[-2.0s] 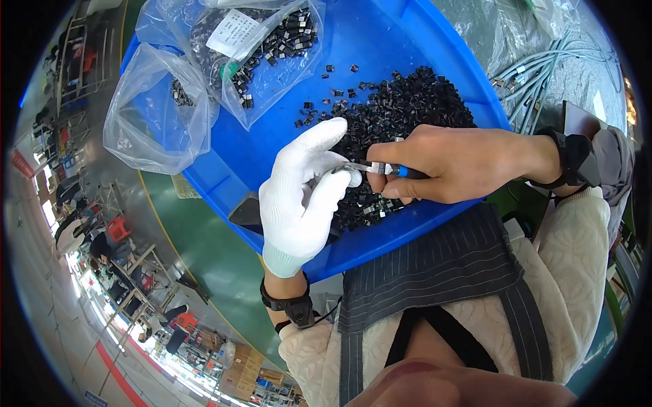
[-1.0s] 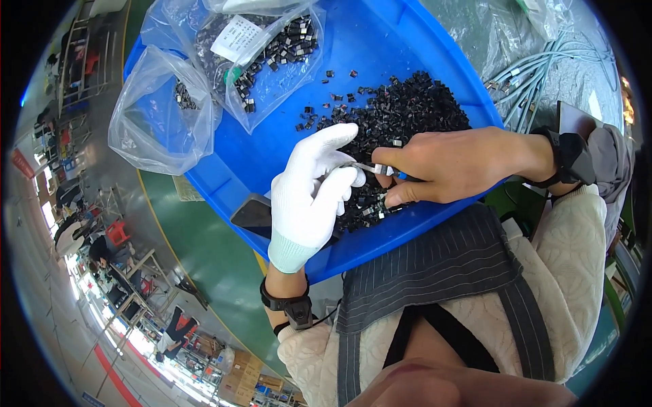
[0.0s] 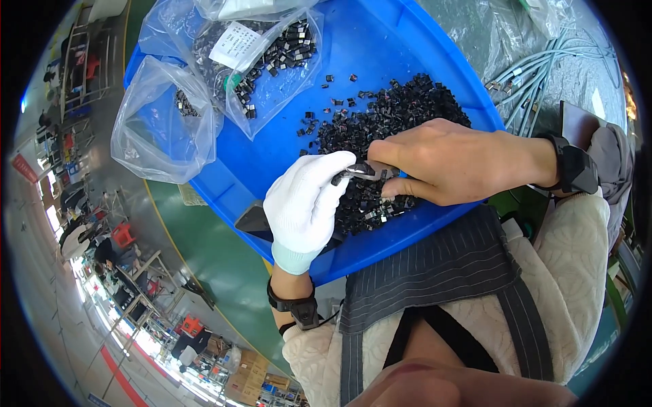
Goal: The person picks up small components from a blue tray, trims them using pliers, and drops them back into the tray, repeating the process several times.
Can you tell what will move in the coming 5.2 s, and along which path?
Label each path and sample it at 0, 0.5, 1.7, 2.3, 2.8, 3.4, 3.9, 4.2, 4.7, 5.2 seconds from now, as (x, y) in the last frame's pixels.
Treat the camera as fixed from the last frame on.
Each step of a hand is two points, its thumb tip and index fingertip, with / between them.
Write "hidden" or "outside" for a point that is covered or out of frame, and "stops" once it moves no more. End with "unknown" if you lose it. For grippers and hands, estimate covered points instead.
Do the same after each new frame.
blue and black handled cutting pliers: (387, 172) (389, 175) (390, 189) (385, 188) (390, 187) (385, 188) (378, 179) (377, 158) (401, 174) (433, 136)
small black and metal connector: (338, 178) (343, 185) (343, 190) (339, 192) (347, 189) (340, 192) (336, 192) (342, 184) (351, 171) (335, 122)
left hand: (344, 177)/(345, 155) (345, 187)/(348, 160) (350, 196)/(353, 181) (348, 195)/(348, 175) (351, 197)/(352, 177) (336, 192)/(337, 160) (337, 190)/(336, 166) (346, 197)/(345, 180) (336, 177)/(334, 170) (326, 133)/(322, 120)
right hand: (392, 196)/(390, 168) (398, 197)/(393, 170) (400, 208)/(399, 180) (393, 209)/(388, 178) (395, 206)/(392, 177) (388, 213)/(386, 180) (392, 185)/(385, 162) (385, 172)/(386, 147) (395, 212)/(404, 198) (426, 159)/(415, 143)

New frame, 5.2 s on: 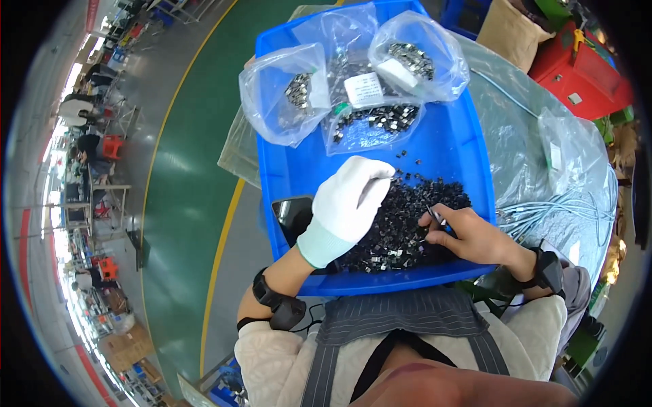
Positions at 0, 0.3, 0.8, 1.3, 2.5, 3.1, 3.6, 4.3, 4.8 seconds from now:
blue and black handled cutting pliers: (442, 224) (457, 210) (490, 128) (483, 138) (426, 209) (427, 209) (428, 212) (398, 217) (378, 212)
small black and metal connector: hidden hidden hidden hidden (404, 187) (402, 195) (407, 194) (370, 199) (348, 191)
left hand: (382, 181)/(385, 171) (391, 55)/(393, 45) (348, 131)/(349, 123) (359, 157)/(360, 149) (398, 196)/(390, 176) (400, 203)/(400, 172) (401, 200)/(406, 171) (366, 200)/(370, 179) (343, 192)/(342, 177)
right hand: (430, 238)/(426, 224) (438, 214)/(433, 197) (483, 122)/(482, 114) (471, 147)/(474, 138) (416, 223)/(417, 195) (414, 225)/(414, 196) (415, 224)/(419, 205) (392, 235)/(399, 225) (372, 233)/(381, 218)

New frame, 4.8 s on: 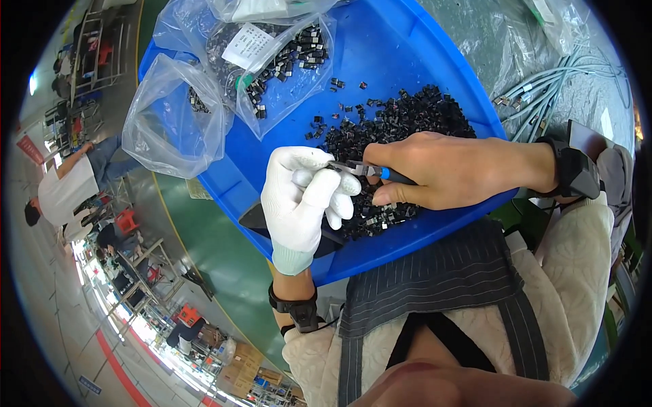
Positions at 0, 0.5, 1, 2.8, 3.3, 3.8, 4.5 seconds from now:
blue and black handled cutting pliers: (377, 171) (396, 175) (398, 180) (389, 170) stops
small black and metal connector: (332, 166) (351, 172) (356, 178) (353, 182) (351, 180) (345, 182) (352, 184)
left hand: (327, 170)/(317, 155) (349, 179)/(350, 163) (355, 181)/(350, 161) (338, 175)/(346, 157) (336, 173)/(346, 159) (328, 172)/(342, 156) (335, 179)/(346, 155)
right hand: (380, 202)/(385, 173) (397, 204)/(405, 175) (402, 213)/(409, 183) (420, 151)/(396, 132) (418, 162)/(415, 154) (416, 151)/(397, 137) (420, 149)/(394, 132)

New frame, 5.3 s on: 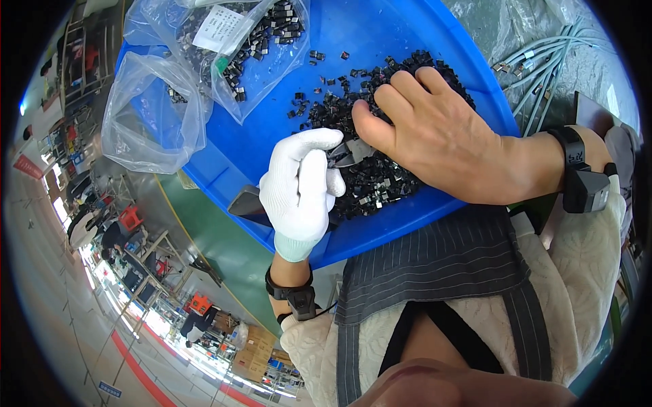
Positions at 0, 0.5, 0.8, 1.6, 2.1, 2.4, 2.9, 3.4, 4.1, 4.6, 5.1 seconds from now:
blue and black handled cutting pliers: (367, 149) (361, 145) (364, 150) (373, 138) (373, 132) (361, 131) (374, 130) (371, 145) (378, 121) (359, 125) (354, 132)
small black and metal connector: (328, 160) (321, 151) (319, 154) (321, 140) (332, 145) (321, 144) (321, 132) (321, 144) (336, 109) (297, 117) (299, 122)
left hand: (312, 151)/(326, 132) (306, 145)/(320, 126) (302, 147)/(314, 127) (313, 147)/(309, 119) (341, 157)/(308, 129) (326, 155)/(303, 127) (321, 145)/(311, 113) (316, 150)/(310, 121) (320, 122)/(331, 81) (291, 128)/(301, 73) (293, 129)/(298, 87)
right hand: (401, 127)/(373, 108) (397, 129)/(381, 112) (390, 147)/(377, 128) (381, 184)/(375, 160) (407, 125)/(379, 105) (400, 127)/(378, 114) (391, 150)/(383, 124) (377, 166)/(376, 150) (382, 168)/(381, 163) (353, 168)/(355, 152) (357, 172)/(360, 149)

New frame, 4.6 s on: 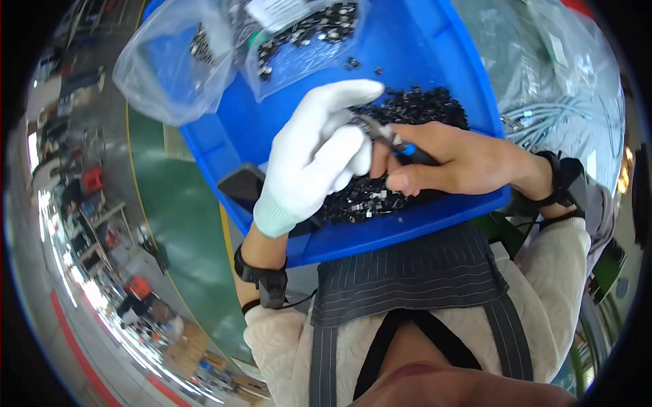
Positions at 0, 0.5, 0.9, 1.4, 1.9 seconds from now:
blue and black handled cutting pliers: (398, 144) (382, 148) (362, 149) (397, 142) (376, 156)
small black and metal connector: (356, 121) (343, 125) (317, 133) (345, 124) (322, 140)
left hand: (350, 128)/(369, 87) (339, 129)/(350, 96) (322, 138)/(329, 132) (350, 129)/(355, 124) (323, 140)/(333, 133)
right hand: (390, 175)/(383, 164) (380, 181)/(379, 163) (363, 183)/(371, 172) (392, 181)/(389, 167) (388, 183)/(384, 157)

